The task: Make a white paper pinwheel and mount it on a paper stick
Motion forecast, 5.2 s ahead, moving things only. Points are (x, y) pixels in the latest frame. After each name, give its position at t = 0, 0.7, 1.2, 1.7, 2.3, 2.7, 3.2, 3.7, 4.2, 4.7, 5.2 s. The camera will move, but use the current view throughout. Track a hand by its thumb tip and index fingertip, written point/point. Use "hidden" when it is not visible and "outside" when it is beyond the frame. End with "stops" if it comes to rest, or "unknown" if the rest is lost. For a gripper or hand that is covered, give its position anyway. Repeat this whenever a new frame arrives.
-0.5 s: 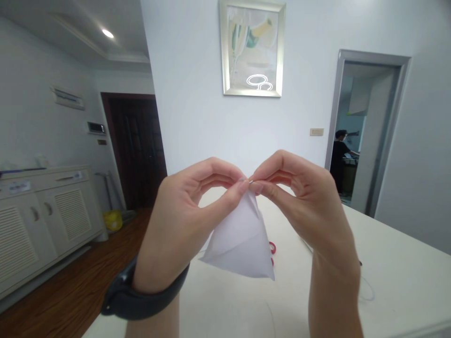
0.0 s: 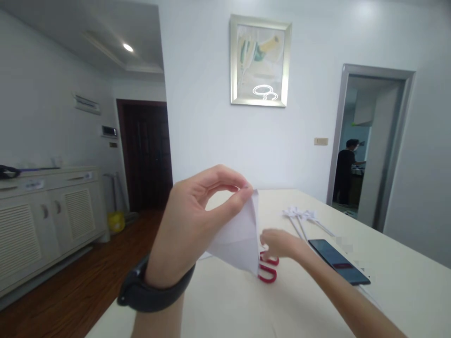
slit white paper square: (238, 237) (241, 240) (253, 224) (243, 235) (243, 238) (242, 245) (240, 247) (247, 232) (240, 232) stops
red-handled scissors: (265, 267) (262, 181) (292, 187) (279, 186) (281, 187) (284, 187) (286, 187) (281, 192) (266, 195) stops
left hand: (248, 192)/(248, 194) (246, 187)/(248, 190) (243, 189)/(243, 190) (248, 194)/(248, 191) (250, 198)/(252, 199) (252, 200)/(253, 200) (249, 200)/(250, 201) (244, 191)/(250, 191) (239, 198)/(252, 193) stops
right hand: (257, 246)/(259, 243) (265, 196)/(264, 190) (268, 200)/(276, 188) (250, 204)/(258, 206) (251, 213)/(260, 211) (255, 213)/(265, 214) (251, 217)/(266, 215) (269, 203)/(281, 196) (271, 205)/(270, 198) (273, 206)/(270, 200) (284, 208)/(272, 199)

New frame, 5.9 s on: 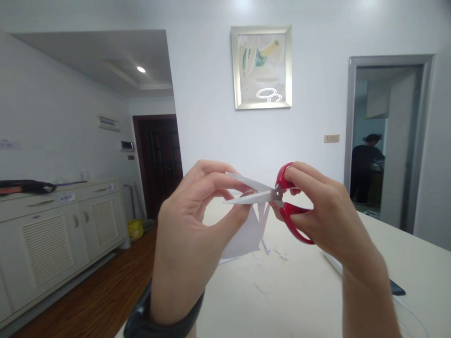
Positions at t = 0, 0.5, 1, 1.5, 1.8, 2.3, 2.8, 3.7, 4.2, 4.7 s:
slit white paper square: (247, 235) (247, 234) (247, 234) (249, 234) (250, 234) (249, 234) (254, 229) (259, 227) (256, 228) (251, 225)
red-handled scissors: (276, 194) (277, 195) (277, 194) (280, 194) (279, 194) (291, 190) (305, 185) (327, 179) (332, 181) (308, 189)
left hand: (247, 199)/(256, 195) (248, 199)/(257, 194) (248, 200)/(256, 194) (244, 202)/(257, 195) (247, 199)/(255, 195) (250, 199)/(256, 196) (249, 189)/(251, 197) (237, 182)/(236, 185) (231, 180)/(231, 182) (223, 180)/(229, 178)
right hand: (290, 204)/(286, 199) (291, 204)/(288, 199) (290, 204)/(289, 197) (291, 203)/(291, 196) (289, 202)/(291, 197) (292, 205)/(298, 197) (289, 197)/(283, 194) (302, 199)/(298, 199) (298, 200)/(306, 206) (285, 202)/(291, 205)

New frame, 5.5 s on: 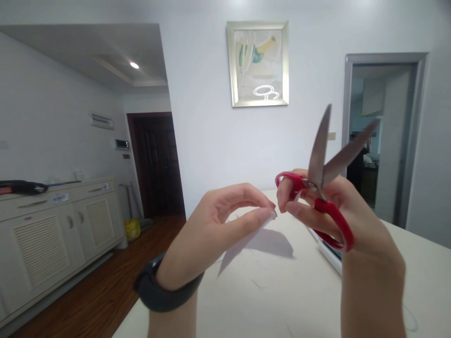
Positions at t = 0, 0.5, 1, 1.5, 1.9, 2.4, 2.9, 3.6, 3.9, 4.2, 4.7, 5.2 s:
slit white paper square: (258, 241) (273, 266) (256, 289) (249, 286) (268, 281) (269, 259) (262, 245) (257, 247) (255, 246) (255, 247) (251, 257) (252, 259)
red-handled scissors: (315, 190) (329, 203) (325, 203) (325, 203) (326, 205) (305, 196) (295, 196) (278, 193) (277, 195) (277, 198) (279, 204) (279, 204)
left hand: (273, 210)/(275, 217) (275, 229)/(283, 222) (285, 226)/(280, 208) (284, 223)/(265, 214) (285, 221)/(273, 214) (270, 206)/(275, 203) (269, 200)/(272, 200) (265, 196)/(264, 194) (258, 199)/(261, 195) (256, 201)/(260, 197) (259, 205)/(260, 202) (261, 207)/(259, 203)
right hand: (283, 208)/(287, 212) (290, 223)/(285, 218) (284, 224)/(286, 216) (284, 228)/(283, 220) (286, 226)/(286, 220) (277, 207)/(285, 209) (287, 211)/(282, 204) (283, 210)/(284, 208) (288, 212)/(282, 208) (289, 213)/(284, 208) (283, 217)/(285, 213) (291, 218)/(284, 211)

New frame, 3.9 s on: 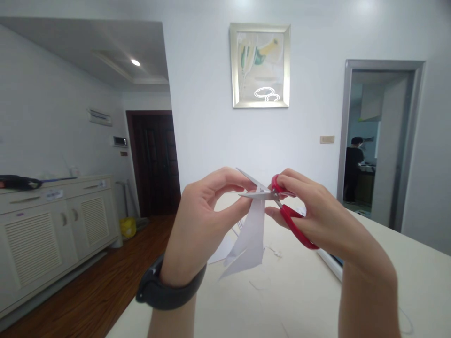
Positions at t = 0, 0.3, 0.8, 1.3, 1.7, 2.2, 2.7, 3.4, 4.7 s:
slit white paper square: (249, 240) (249, 241) (245, 250) (246, 252) (250, 261) (247, 250) (247, 245) (248, 244) (246, 247)
left hand: (253, 197)/(257, 193) (252, 199)/(256, 195) (254, 202)/(255, 200) (256, 204)/(254, 200) (256, 205)/(256, 200) (251, 214)/(262, 193) (257, 203)/(257, 198) (250, 203)/(258, 197) (251, 202)/(255, 198)
right hand: (282, 211)/(276, 207) (283, 211)/(278, 207) (278, 216)/(279, 211) (285, 216)/(278, 209) (287, 214)/(280, 207) (289, 218)/(282, 210) (289, 218)/(287, 211) (287, 213)/(288, 208) (285, 212)/(288, 207)

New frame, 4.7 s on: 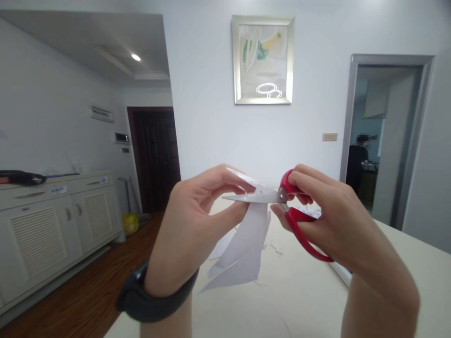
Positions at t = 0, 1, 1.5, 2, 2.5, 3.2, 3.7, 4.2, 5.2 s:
slit white paper square: (245, 250) (245, 252) (246, 252) (248, 251) (250, 217) (252, 221) (250, 228) (251, 232) (250, 242)
red-handled scissors: (280, 196) (282, 196) (282, 194) (309, 194) (285, 201) (302, 207) (309, 207) (308, 217) (294, 224)
left hand: (251, 201)/(255, 197) (249, 199)/(257, 195) (254, 197)/(257, 192) (251, 193)/(247, 198) (235, 191)/(235, 188) (234, 185)/(234, 186) (236, 190)/(234, 192) (240, 191)/(237, 193) (245, 194)/(244, 197)
right hand: (288, 211)/(291, 207) (290, 212)/(292, 207) (286, 210)/(289, 207) (278, 208)/(287, 201) (281, 221)/(284, 216) (277, 225)/(289, 224) (273, 227)/(286, 216) (281, 232)/(282, 220) (283, 237)/(265, 229)

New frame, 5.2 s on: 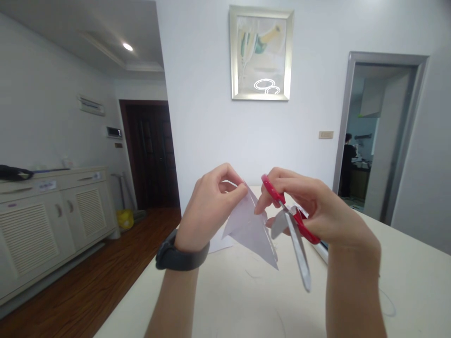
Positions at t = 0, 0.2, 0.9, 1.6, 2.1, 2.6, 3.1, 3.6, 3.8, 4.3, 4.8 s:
slit white paper square: (249, 228) (249, 229) (255, 228) (249, 229) (249, 228) (248, 227) (239, 231) (242, 224) stops
red-handled scissors: (288, 212) (288, 214) (300, 177) (298, 180) (300, 173) (294, 174) (290, 182) (272, 182) stops
left hand: (245, 188)/(244, 190) (246, 188)/(245, 190) (265, 197)/(269, 194) (271, 197)/(273, 181) (266, 190)/(267, 186) (265, 190)/(264, 183) (259, 190)/(261, 188) (259, 187)/(264, 182) (258, 188)/(261, 182) (257, 189)/(260, 180) (261, 186)/(257, 180)
right hand: (277, 224)/(263, 216) (279, 224)/(266, 218) (272, 194)/(276, 194) (271, 199)/(290, 193) (270, 192)/(275, 183) (269, 191)/(279, 193) (262, 193)/(271, 190) (264, 204)/(277, 195) (269, 206)/(280, 197) (268, 203)/(279, 195) (280, 204)/(280, 195)

